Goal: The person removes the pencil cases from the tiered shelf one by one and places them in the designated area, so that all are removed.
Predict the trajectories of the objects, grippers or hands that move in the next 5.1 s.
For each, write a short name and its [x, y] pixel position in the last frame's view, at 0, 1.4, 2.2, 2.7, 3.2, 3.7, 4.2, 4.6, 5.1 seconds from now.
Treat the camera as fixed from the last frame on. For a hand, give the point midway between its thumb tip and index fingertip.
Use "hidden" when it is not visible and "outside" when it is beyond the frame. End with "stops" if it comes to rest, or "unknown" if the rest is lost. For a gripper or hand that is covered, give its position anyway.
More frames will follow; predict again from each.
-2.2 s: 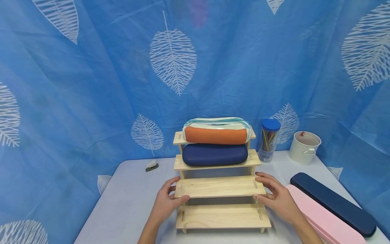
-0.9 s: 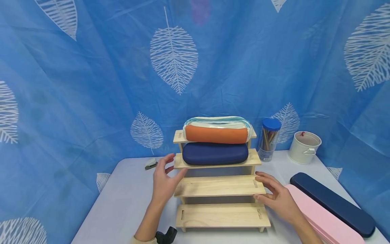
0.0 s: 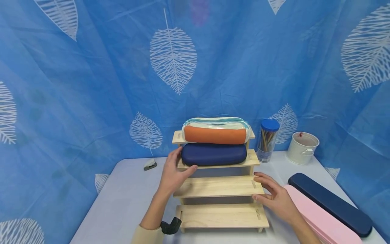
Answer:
rounded navy blue hard-shell pencil case: [214, 154] [212, 158] [204, 160] [195, 163] [181, 167] [166, 167] [151, 168] [146, 168] [146, 173]
left hand: [190, 156] [190, 160] [186, 162] [176, 164] [160, 169] [144, 171] [130, 172] [127, 175] [130, 178]

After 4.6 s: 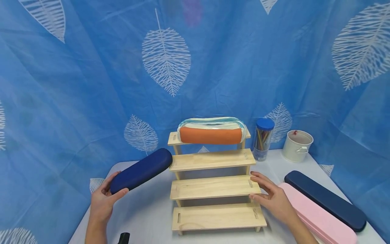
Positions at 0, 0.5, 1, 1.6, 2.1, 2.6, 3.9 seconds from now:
rounded navy blue hard-shell pencil case: [142, 171] [142, 175] [144, 179] [147, 184] [148, 183] [148, 185] [152, 181]
left hand: [122, 179] [125, 182] [128, 185] [131, 189] [133, 193] [133, 194] [133, 167]

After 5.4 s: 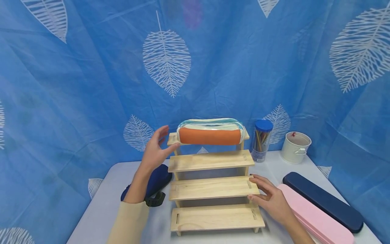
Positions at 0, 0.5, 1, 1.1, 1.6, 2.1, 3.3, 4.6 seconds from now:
orange, white and teal fabric pencil case: [211, 132] [211, 132] [211, 132] [210, 132] [210, 133] [208, 133] [184, 133] [155, 151]
left hand: [174, 134] [177, 125] [187, 124] [188, 126] [189, 131] [188, 133] [162, 137] [131, 159]

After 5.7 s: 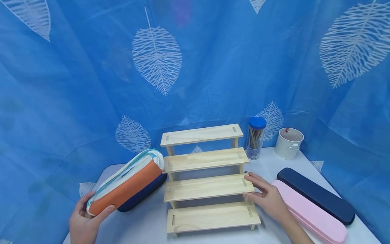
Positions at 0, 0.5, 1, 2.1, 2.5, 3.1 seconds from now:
orange, white and teal fabric pencil case: [127, 184] [124, 204] [132, 211] [140, 209] stops
left hand: [103, 197] [99, 221] [110, 227] [122, 223] [120, 224] unknown

